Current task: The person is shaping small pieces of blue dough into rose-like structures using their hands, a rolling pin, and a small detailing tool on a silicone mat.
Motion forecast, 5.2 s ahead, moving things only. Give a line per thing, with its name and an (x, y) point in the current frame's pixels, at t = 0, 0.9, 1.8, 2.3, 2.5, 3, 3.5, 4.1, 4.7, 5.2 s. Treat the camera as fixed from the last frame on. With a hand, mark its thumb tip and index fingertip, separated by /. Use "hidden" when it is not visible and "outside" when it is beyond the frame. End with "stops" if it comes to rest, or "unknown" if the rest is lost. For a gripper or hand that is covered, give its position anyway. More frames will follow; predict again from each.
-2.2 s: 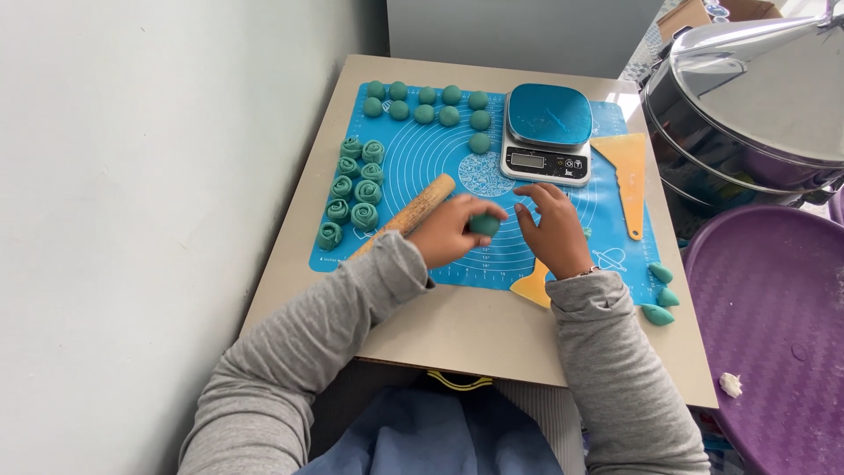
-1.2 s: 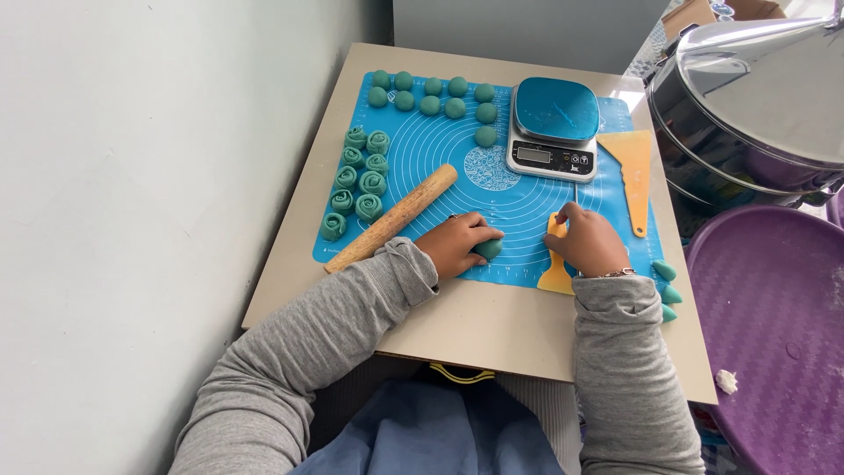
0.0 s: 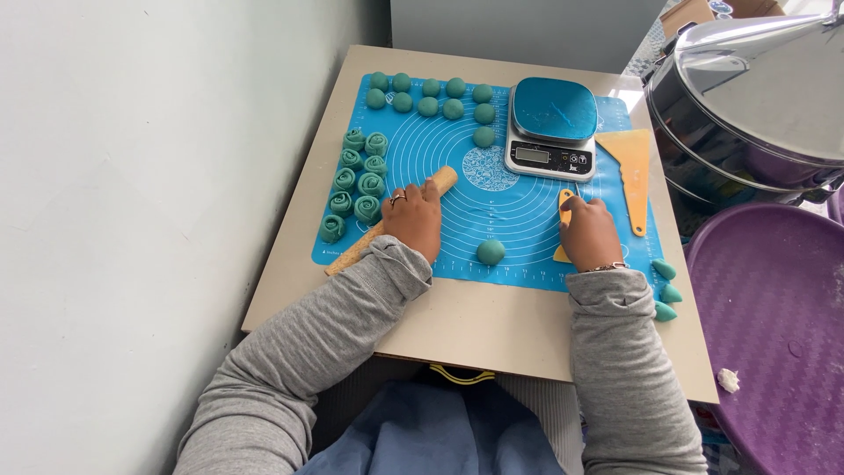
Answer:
blue-green dough ball: (491, 252) (492, 253) (491, 230) hidden hidden hidden (489, 230) stops
wooden rolling pin: (392, 222) (416, 228) (429, 225) (467, 237) (490, 233) (501, 224) (500, 216) (500, 225) (499, 213) (499, 223)
left hand: (423, 216)/(426, 183) (436, 231)/(460, 196) (450, 230)/(454, 198) (491, 246)/(505, 216) (491, 249)/(498, 217) (462, 234)/(467, 212) (472, 207)/(460, 180) (472, 222)/(455, 211) (462, 203)/(449, 187) (472, 224)/(450, 203)
right hand: (567, 225)/(568, 208) (496, 270)/(491, 241) (521, 225)/(509, 206) (528, 203)/(527, 221) (562, 199)/(557, 215) (580, 197)/(579, 210) (557, 184)/(560, 186) (547, 198)/(552, 195) (527, 201)/(531, 192) (534, 208)/(538, 206)

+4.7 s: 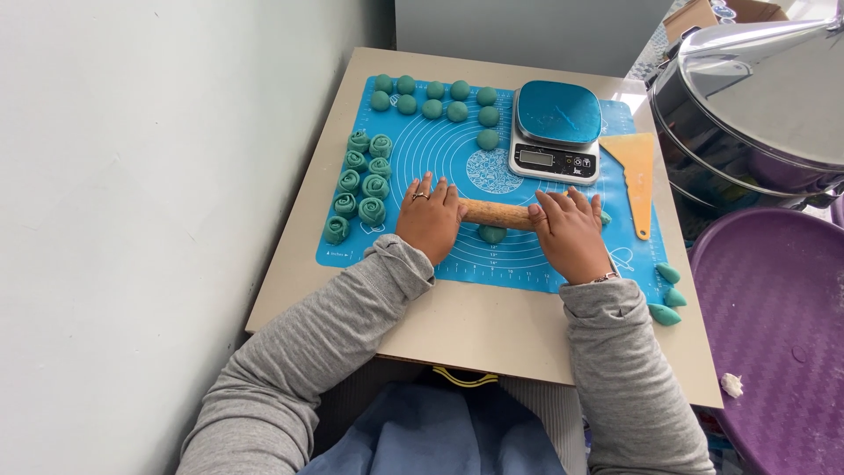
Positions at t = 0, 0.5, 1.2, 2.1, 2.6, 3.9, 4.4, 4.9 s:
blue-green dough ball: (492, 234) (495, 238) (495, 236) (493, 236) (495, 252) stops
left hand: (466, 206)/(453, 189) (476, 227)/(454, 205) (478, 220)/(457, 194) (471, 215)/(462, 204) (473, 216)/(462, 212) (455, 210)/(465, 197) (458, 221)/(463, 202) (459, 218)/(463, 206)
right hand: (532, 204)/(536, 195) (539, 211)/(542, 209) (540, 205)/(541, 205) (540, 200)/(537, 199) (546, 207)/(537, 208) (547, 205)/(536, 210) (542, 216)/(541, 214) (535, 219)/(537, 223)

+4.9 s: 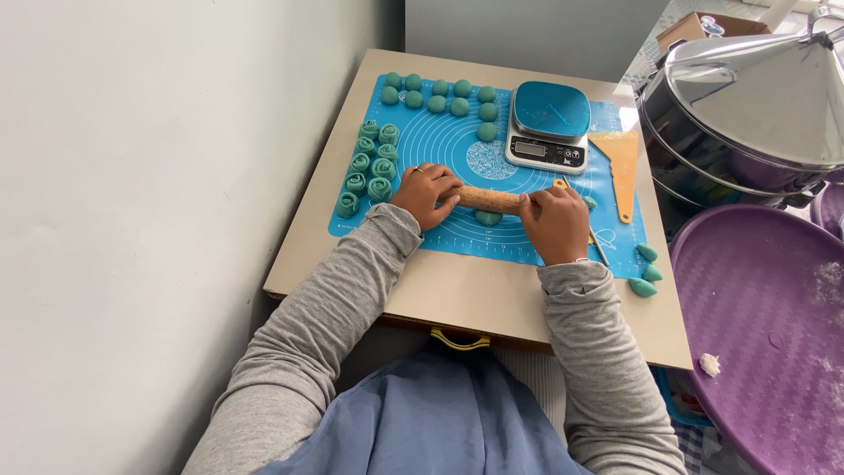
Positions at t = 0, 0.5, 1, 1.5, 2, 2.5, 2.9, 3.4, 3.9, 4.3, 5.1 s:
left hand: (458, 196)/(462, 186) (457, 197)/(461, 187) (457, 203)/(463, 191) (463, 207)/(471, 193) (463, 204)/(467, 199) (464, 203)/(468, 191) (463, 207)/(469, 206) (455, 205)/(467, 201) (458, 194)/(468, 193) (459, 208)/(466, 203) (463, 199)/(465, 200)

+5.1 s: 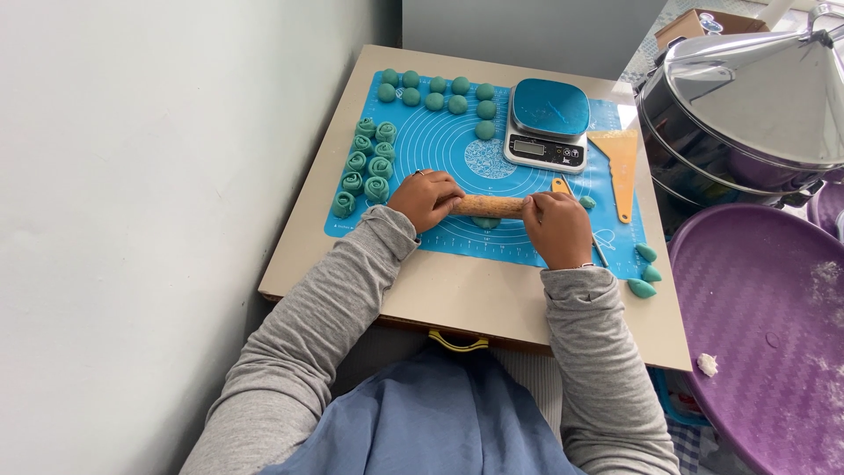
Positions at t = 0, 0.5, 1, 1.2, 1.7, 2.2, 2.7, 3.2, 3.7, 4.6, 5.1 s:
left hand: (461, 198)/(463, 198) (458, 198)/(462, 191) (344, 129)/(339, 122) (341, 134)/(333, 128) (460, 203)/(456, 177) (469, 225)/(470, 209) (464, 215)/(466, 200) (389, 158)/(377, 144) (339, 152)/(323, 193) (327, 158)/(323, 198) (470, 181)/(451, 164)
right hand: (528, 196)/(529, 201) (530, 195)/(531, 188) (660, 182)/(673, 182) (655, 191)/(675, 201) (524, 200)/(536, 174) (514, 216)/(516, 205) (514, 210)/(515, 204) (653, 185)/(662, 178) (645, 209)/(660, 234) (650, 204)/(666, 236) (585, 183)/(606, 177)

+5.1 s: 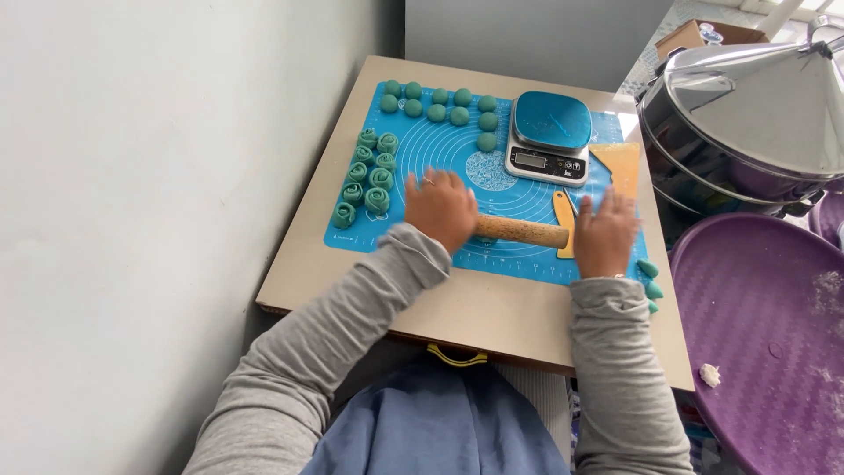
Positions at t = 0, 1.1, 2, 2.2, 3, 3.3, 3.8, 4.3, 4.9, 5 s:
wooden rolling pin: (489, 227) (489, 221) (487, 224) (487, 225) (490, 224) (485, 231) (497, 240) (489, 224) (491, 216) (493, 210)
left hand: (471, 193)/(452, 177) (479, 223)/(474, 204) (458, 222)/(462, 209) (458, 221)/(462, 209) (463, 216)/(468, 205) (447, 223)/(458, 211) (459, 230)/(467, 217) (457, 215)/(449, 195) (463, 209)/(450, 185) (467, 199)/(449, 178)
right hand: (586, 196)/(606, 190) (515, 224)/(521, 222) (517, 232)/(519, 222) (516, 242)/(518, 221) (521, 243)/(519, 218) (517, 270)/(521, 230) (540, 252)/(542, 219) (526, 223)/(532, 205) (525, 195)/(541, 182) (524, 189)/(532, 176)

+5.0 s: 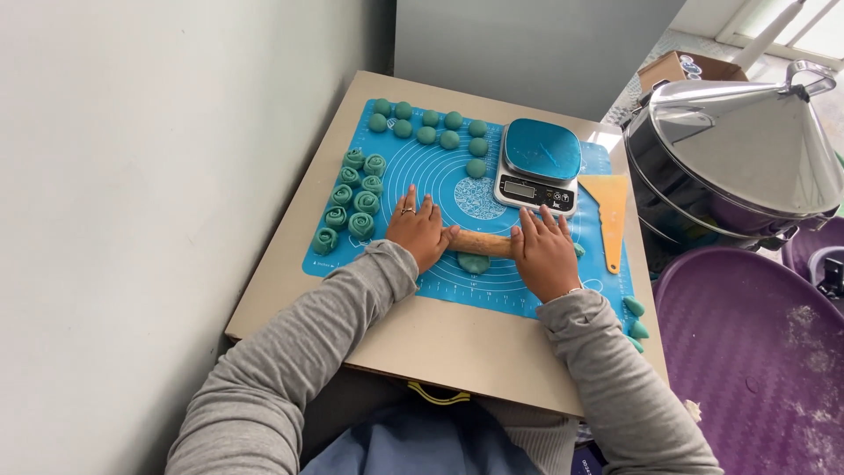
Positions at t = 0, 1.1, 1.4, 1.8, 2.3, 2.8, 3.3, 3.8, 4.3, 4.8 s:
blue-green dough ball: (473, 263) (476, 258) (477, 245) (476, 261) (476, 262) (475, 271) stops
left hand: (453, 232)/(435, 207) (472, 232)/(443, 210) (469, 246)/(439, 220) (471, 237)/(443, 224) (468, 237)/(450, 237) (464, 237)/(450, 240) (458, 237)/(451, 236) (440, 244)/(445, 243) (447, 258)/(450, 225) (447, 269)/(450, 227)
right hand: (513, 228)/(521, 211) (518, 228)/(520, 213) (527, 248)/(515, 235) (519, 240)/(520, 240) (512, 248)/(516, 252) (507, 246)/(518, 259) (512, 248)/(521, 256) (513, 261)/(517, 245) (521, 263)/(522, 238) (520, 268)/(518, 247)

